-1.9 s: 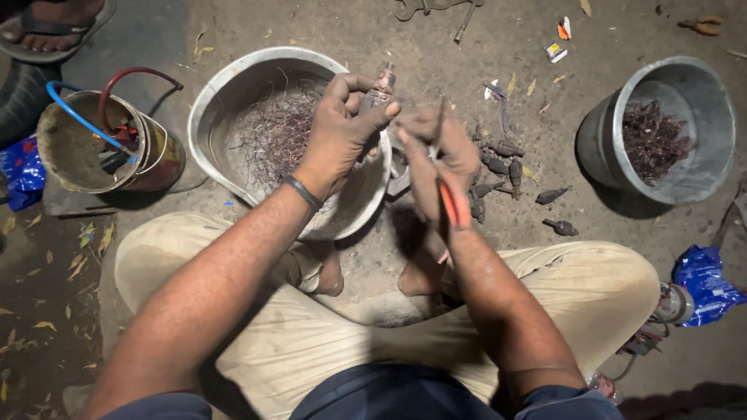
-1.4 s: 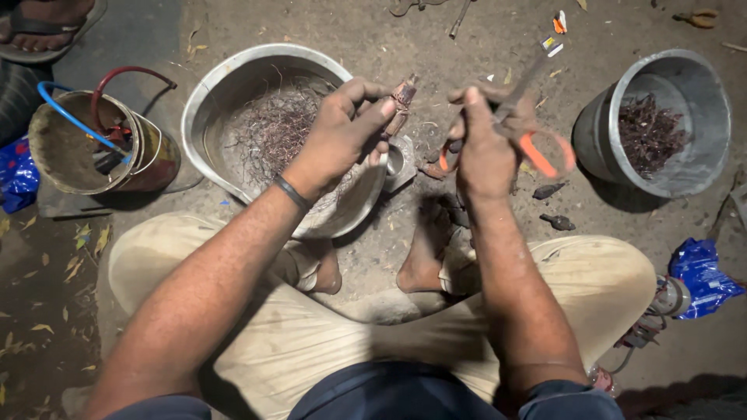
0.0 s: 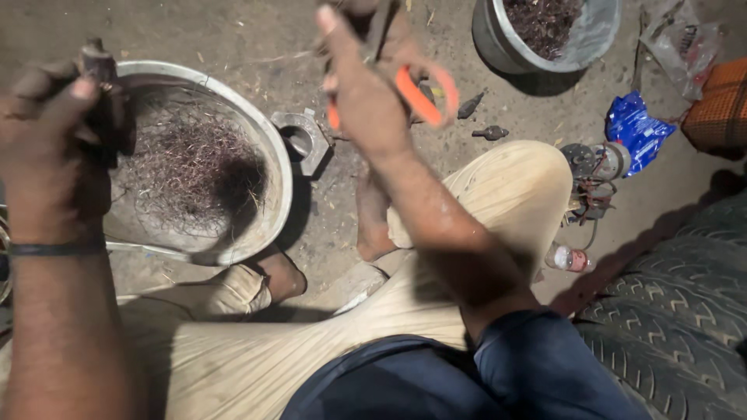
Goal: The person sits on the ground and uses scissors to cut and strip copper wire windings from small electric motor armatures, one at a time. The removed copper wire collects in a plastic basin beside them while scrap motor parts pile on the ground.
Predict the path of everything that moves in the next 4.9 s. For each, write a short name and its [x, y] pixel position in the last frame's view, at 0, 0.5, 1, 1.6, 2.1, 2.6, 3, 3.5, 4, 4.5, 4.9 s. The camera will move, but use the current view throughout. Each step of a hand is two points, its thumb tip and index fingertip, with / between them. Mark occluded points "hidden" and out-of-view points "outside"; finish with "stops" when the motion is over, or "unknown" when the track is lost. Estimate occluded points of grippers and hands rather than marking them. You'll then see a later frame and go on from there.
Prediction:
small copper-wound motor armature: [107, 99] [116, 103] [125, 106] [147, 104] [152, 102] [163, 121] [133, 84] [154, 98] [154, 114] [155, 104] [68, 71]
orange-handled scissors: [379, 58] [255, 101] [257, 132] [343, 73] [304, 84] [275, 140] [290, 123] [326, 101] [305, 88] [279, 143] [352, 81]
left hand: [76, 90]/[83, 86] [164, 113]/[161, 110] [113, 96]/[121, 87] [117, 84]/[157, 79] [169, 103]/[163, 108] [155, 90]/[167, 99] [155, 77]/[139, 73] [182, 96]/[167, 88] [111, 77]/[170, 84] [132, 78]/[150, 76] [93, 67]/[91, 68]
right hand: [327, 45]/[325, 28] [258, 73]/[249, 60] [222, 132]/[205, 124] [299, 56]/[297, 53] [281, 63]/[281, 39] [228, 142]/[223, 129] [232, 130]/[235, 122] [275, 85]/[287, 80] [275, 79]/[270, 60] [233, 131]/[239, 123] [310, 32]/[324, 50]

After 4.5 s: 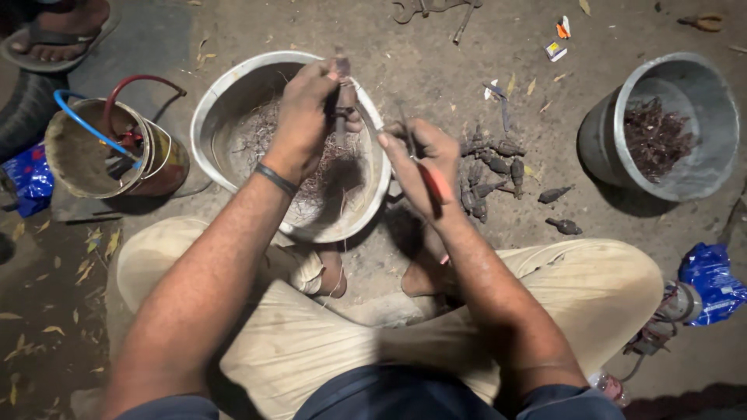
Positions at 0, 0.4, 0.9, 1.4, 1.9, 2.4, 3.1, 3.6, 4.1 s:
small copper-wound motor armature: [342, 96] [297, 51] [298, 74] [350, 102] [357, 107] [372, 117] [350, 91] [372, 90] [350, 110]
orange-handled scissors: [418, 161] [513, 136] [393, 156] [466, 149] [456, 155] [416, 183] [418, 144] [420, 139] [476, 121]
left hand: [339, 72]/[349, 75] [314, 54]/[311, 55] [296, 61]/[310, 47] [338, 112]/[372, 74] [348, 120]/[377, 87] [387, 134]/[380, 89] [337, 84]/[348, 55] [374, 102]/[368, 61] [355, 90]/[375, 85]
right hand: [388, 138]/[394, 133] [500, 88]/[501, 104] [365, 136]/[365, 135] [424, 129]/[428, 119] [421, 139]/[421, 132] [399, 143]/[404, 128] [406, 132]/[404, 107] [400, 136]/[411, 135] [447, 109]/[456, 108]

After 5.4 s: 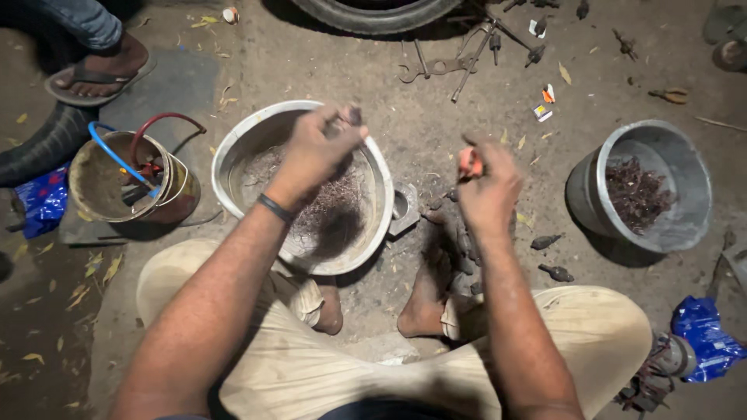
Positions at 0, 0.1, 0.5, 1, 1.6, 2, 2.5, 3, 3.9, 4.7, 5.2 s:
small copper-wound motor armature: [347, 120] [367, 137] [335, 118] [353, 126] [345, 134] [364, 155] [340, 115] [347, 143] [364, 150] [343, 114] [322, 130]
orange-handled scissors: [469, 163] [433, 180] [401, 192] [472, 173] [447, 172] [426, 180] [439, 188] [502, 160] [432, 181] [447, 200] [486, 193]
left hand: [364, 128]/[360, 128] [381, 142]/[375, 144] [349, 115]/[345, 114] [363, 131]/[360, 122] [363, 138]/[357, 140] [373, 138]/[379, 150] [361, 118]/[352, 103] [352, 110]/[365, 126] [361, 121]/[378, 145] [369, 113]/[350, 104] [340, 116]/[333, 119]
right hand: [462, 161]/[465, 145] [426, 171]/[428, 149] [389, 185]/[394, 182] [438, 164]/[442, 167] [428, 161]/[436, 146] [406, 172]/[406, 168] [400, 182]/[401, 180] [467, 148]/[470, 152] [403, 175]/[402, 172] [410, 182]/[413, 188] [477, 168]/[479, 185]

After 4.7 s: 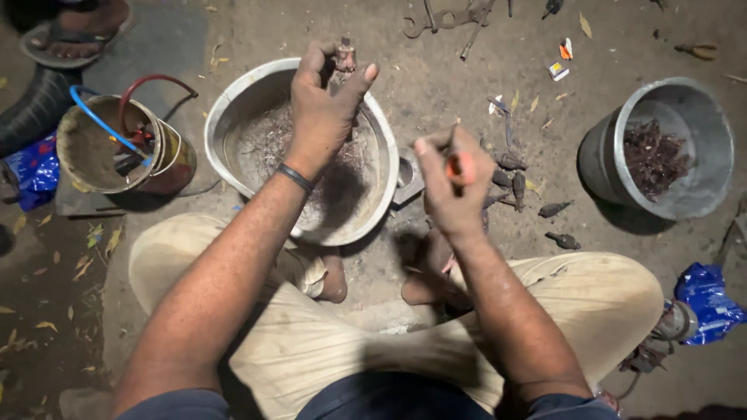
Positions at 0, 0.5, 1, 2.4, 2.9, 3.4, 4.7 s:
small copper-wound motor armature: [342, 70] [319, 88] [332, 77] [386, 110] [392, 124] [397, 130] [387, 123]
orange-handled scissors: [456, 166] [500, 158] [412, 160] [501, 159] [495, 169] [495, 162] [480, 179]
left hand: [371, 68]/[348, 58] [338, 72]/[330, 76] [357, 82]/[339, 78] [391, 129]/[399, 96] [399, 145]/[417, 101] [413, 155]/[413, 112] [406, 139]/[399, 104]
right hand: [417, 146]/[420, 153] [491, 129]/[493, 148] [382, 153]/[396, 165] [458, 143]/[445, 143] [440, 150]/[441, 136] [444, 146]/[447, 138] [449, 151]/[446, 140]

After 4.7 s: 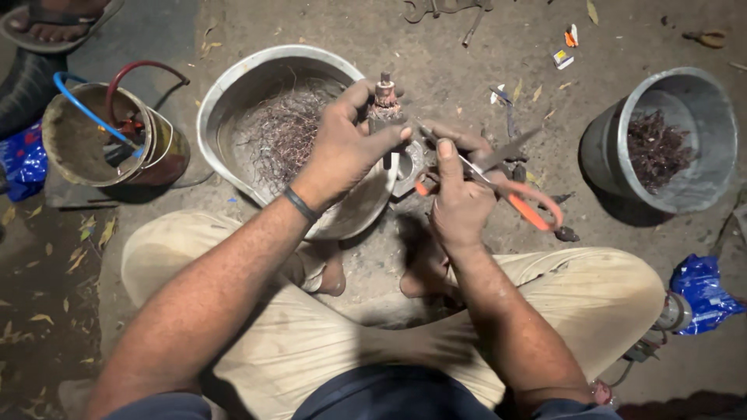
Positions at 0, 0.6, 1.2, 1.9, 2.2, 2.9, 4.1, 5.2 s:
small copper-wound motor armature: [385, 114] [392, 123] [390, 121] [405, 128] [394, 124] [394, 125] [387, 128] [403, 124]
orange-handled scissors: [481, 174] [486, 163] [483, 154] [492, 155] [495, 160] [487, 157] [479, 153] [502, 154]
left hand: [405, 132]/[398, 94] [411, 146]/[410, 101] [411, 145]/[406, 95] [411, 153]/[407, 101] [414, 149]/[400, 97] [400, 147]/[413, 90] [405, 152]/[404, 94] [417, 154]/[416, 90]
right hand: [449, 145]/[446, 133] [454, 139]/[450, 134] [454, 135]/[447, 131] [464, 126]/[457, 121] [465, 135]/[453, 130] [453, 134]/[446, 133] [453, 136]/[444, 136] [468, 133]/[461, 134]

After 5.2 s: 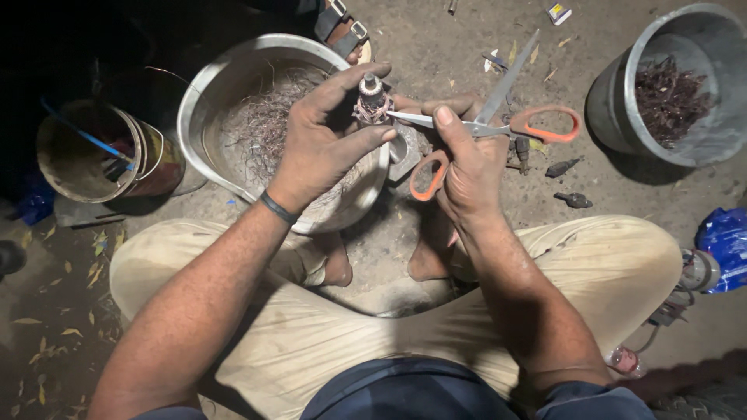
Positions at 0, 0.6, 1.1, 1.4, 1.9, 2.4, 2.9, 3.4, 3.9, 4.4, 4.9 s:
small copper-wound motor armature: [372, 110] [377, 106] [377, 112] [376, 111] [368, 120] [368, 121] [369, 120] [378, 134] [376, 135] [382, 117] [389, 98]
orange-handled scissors: [480, 128] [485, 128] [480, 130] [478, 131] [465, 134] [467, 134] [471, 131] [462, 119] [461, 119] [461, 120] [487, 115]
left hand: [392, 138]/[381, 72] [396, 137]/[381, 70] [401, 137]/[387, 69] [400, 138]/[383, 69] [388, 147]/[380, 81] [393, 146]/[377, 81] [396, 141]/[371, 81] [375, 130]/[379, 93] [366, 119]/[377, 99] [369, 93]/[368, 77] [374, 83]/[376, 77]
right hand: [441, 110]/[435, 112] [446, 110]/[439, 112] [446, 113]/[437, 113] [442, 112]/[435, 114] [426, 123]/[414, 123] [432, 118]/[424, 118] [432, 116]/[427, 121] [429, 114]/[415, 118] [427, 117]/[422, 130] [428, 124]/[421, 120] [423, 119]/[426, 110]

